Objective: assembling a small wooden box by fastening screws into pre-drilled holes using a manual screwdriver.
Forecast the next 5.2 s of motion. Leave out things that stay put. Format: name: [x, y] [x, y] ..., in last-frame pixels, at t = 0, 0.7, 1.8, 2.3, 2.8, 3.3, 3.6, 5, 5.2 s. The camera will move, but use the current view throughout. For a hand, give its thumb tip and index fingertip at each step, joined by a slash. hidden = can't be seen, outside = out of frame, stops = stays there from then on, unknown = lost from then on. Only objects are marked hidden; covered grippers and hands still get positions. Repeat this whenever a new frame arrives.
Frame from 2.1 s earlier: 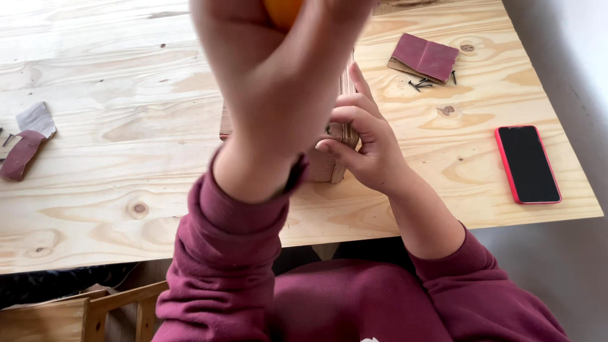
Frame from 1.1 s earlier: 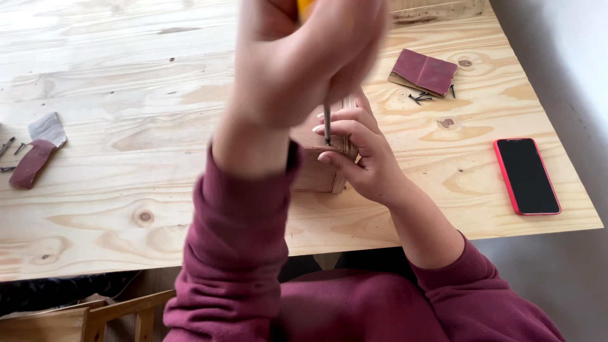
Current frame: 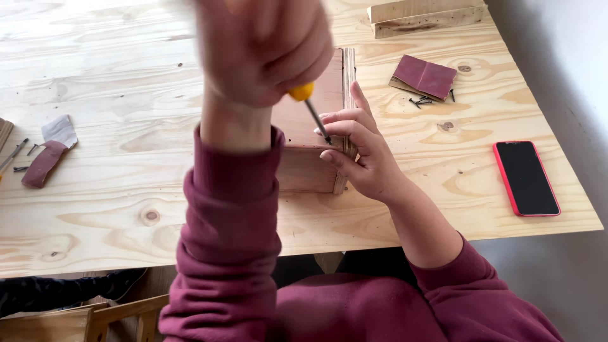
small plywood box: [299, 123] [303, 120] [300, 121] [300, 118] [299, 118] [303, 119] [308, 135] [302, 123] [333, 101]
yellow-handled screwdriver: [301, 89] [310, 60] [304, 66] [300, 67] [309, 67] [315, 67] [331, 95] [312, 73] [270, 14]
left hand: outside/[278, 6] outside/[305, 7] outside/[287, 23] outside/[280, 21] outside/[292, 13] outside/[303, 38] outside/[319, 55] outside/[313, 41] outside

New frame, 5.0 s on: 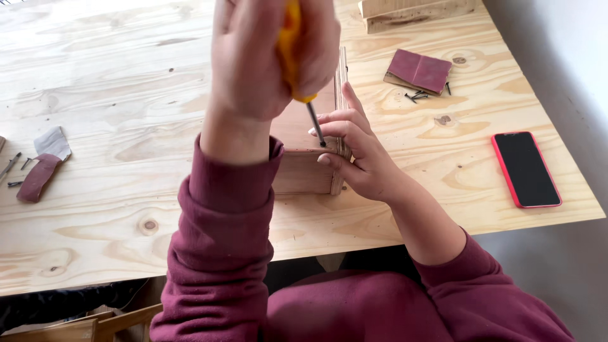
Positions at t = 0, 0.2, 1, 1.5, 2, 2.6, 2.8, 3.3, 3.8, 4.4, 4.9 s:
small plywood box: [295, 128] [324, 104] [260, 103] [299, 123] [285, 115] [303, 135] [304, 130] [304, 130] [308, 125] [312, 126] [315, 128]
yellow-handled screwdriver: [299, 81] [252, 23] [411, 145] [425, 179] [404, 175] [403, 175] stops
black screw: [448, 88] [448, 88] [448, 88] [448, 88] [448, 88] [432, 76] [424, 70] [399, 51] [360, 53] [366, 51] [368, 63]
black screw: [323, 144] [323, 144] [324, 142] [325, 142] [275, 161] [238, 136] stops
left hand: outside/[297, 50] outside [477, 181]/[451, 132] [267, 102]/[243, 78] [230, 105]/[224, 67] [281, 57]/[286, 58] [251, 33]/[256, 28] [342, 77]/[321, 27] [344, 109]/[330, 56] [345, 109]/[327, 59] [345, 92]/[327, 65]
right hand: [321, 154]/[316, 132] [324, 150]/[319, 133] [339, 167]/[346, 121] [422, 180]/[408, 168] [418, 167]/[406, 154] [454, 93]/[454, 96] [460, 92]/[464, 88] [401, 55]/[405, 40] [363, 57]/[361, 47] [364, 58]/[373, 22] [404, 213]/[387, 182]

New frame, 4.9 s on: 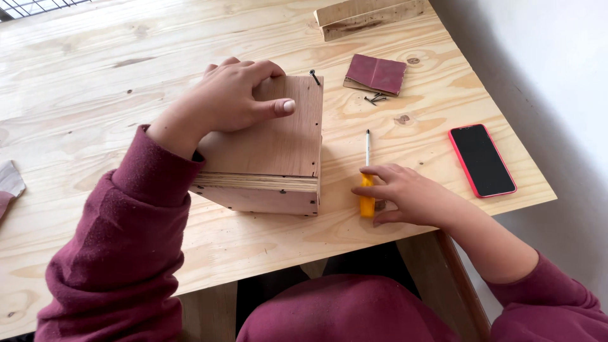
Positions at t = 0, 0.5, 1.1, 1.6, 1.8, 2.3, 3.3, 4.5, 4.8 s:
yellow-handled screwdriver: [367, 177] [466, 59] [459, 81] [467, 107] [466, 107] [457, 113] [374, 76] [315, 86] [312, 86]
black screw: [314, 77] [314, 77] [314, 113] [313, 150] [316, 154] [315, 151] [318, 155] [297, 165] [296, 165]
left hand: [295, 107]/[279, 80] [297, 113]/[277, 83] [322, 72]/[324, 73] [318, 159]/[311, 155] [322, 160]/[312, 156] [323, 156]/[312, 153] [327, 163]/[318, 162] [323, 162]/[323, 159] [323, 162]/[322, 157]
right hand: [373, 217]/[354, 189] [497, 65]/[511, 33] [508, 73]/[525, 14] [510, 104]/[523, 54] [505, 105]/[520, 55] [498, 112]/[510, 58] [464, 33]/outside [290, 19]/[320, 55] [317, 31]/[299, 7]

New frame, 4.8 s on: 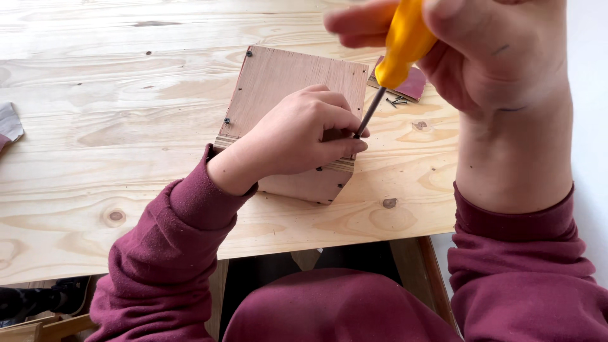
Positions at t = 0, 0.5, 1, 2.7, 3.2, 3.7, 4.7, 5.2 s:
small plywood box: [293, 122] [293, 122] [293, 122] [293, 124] [312, 135] [289, 119] [288, 121] [283, 118]
yellow-handled screwdriver: [399, 59] [398, 55] [383, 71] [374, 117] [382, 105] [391, 91] [378, 66] hidden
left hand: [364, 145]/[362, 141] [364, 141]/[354, 143] [314, 3]/[295, 3] [533, 18]/[559, 32] unknown
right hand: [429, 2]/outside outside/[400, 19] [358, 20]/outside [315, 177]/[346, 121] [311, 179]/[345, 114] [314, 176]/[347, 120] [310, 178]/[342, 113] [320, 170]/[346, 125]

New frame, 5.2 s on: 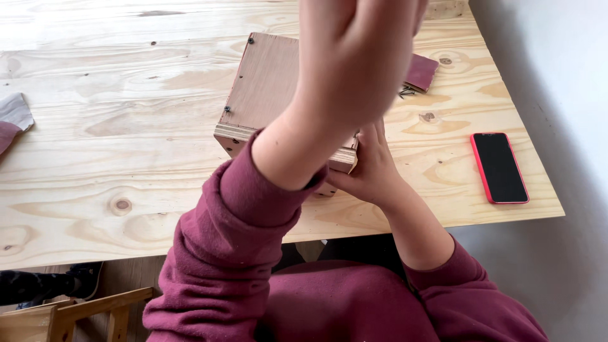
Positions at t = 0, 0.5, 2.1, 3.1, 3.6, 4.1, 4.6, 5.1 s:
small plywood box: [283, 109] [283, 109] [287, 107] [289, 108] [296, 119] [291, 119] [292, 117] [290, 89]
yellow-handled screwdriver: hidden hidden [366, 109] [412, 11] [442, 53] [476, 99] [473, 138] [452, 165]
black screw: [357, 133] [357, 133] [358, 134] [358, 137] [358, 137] [352, 137] [352, 144] [358, 141]
black screw: [227, 109] [227, 109] [227, 109] [227, 109] [227, 109] [227, 109] [227, 109] [262, 95]
left hand: outside/[377, 18] [434, 12]/[404, 28] outside/[391, 37] [450, 34]/[416, 36] [238, 127]/[232, 71] [219, 150]/[237, 84] [260, 62]/[257, 32] [291, 2]/[268, 1]
right hand: [323, 163]/[348, 117] [319, 164]/[347, 112] [320, 167]/[346, 113] [420, 123]/[455, 36] [460, 70]/outside [505, 102]/[490, 62] [549, 125]/[501, 100] [493, 167]/[477, 155]

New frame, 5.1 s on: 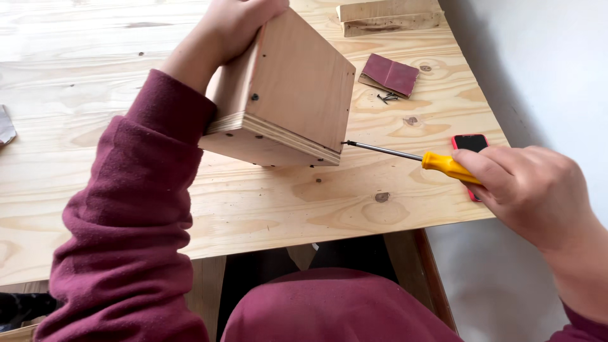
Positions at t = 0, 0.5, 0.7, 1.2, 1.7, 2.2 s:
small plywood box: [280, 93] [293, 95] [306, 103] [292, 95] [290, 94] [304, 100]
yellow-handled screwdriver: [437, 162] [439, 157] [412, 176] [433, 173] [434, 171] [442, 161]
black screw: [347, 143] [352, 147] [354, 167] [351, 152] [351, 148] [357, 156]
black screw: [255, 97] [275, 95] [288, 111] [272, 98] [268, 94] [297, 106]
left hand: [279, 10]/[257, 9] [300, 11]/[279, 14] [332, 28]/[302, 35] [301, 14]/[276, 12] [298, 7]/[282, 14] [324, 21]/[300, 24]
right hand: [474, 164]/[460, 152] [457, 147]/[465, 153] [412, 190]/[426, 183] [436, 177]/[439, 163] [438, 174]/[440, 160] [450, 177]/[460, 150]

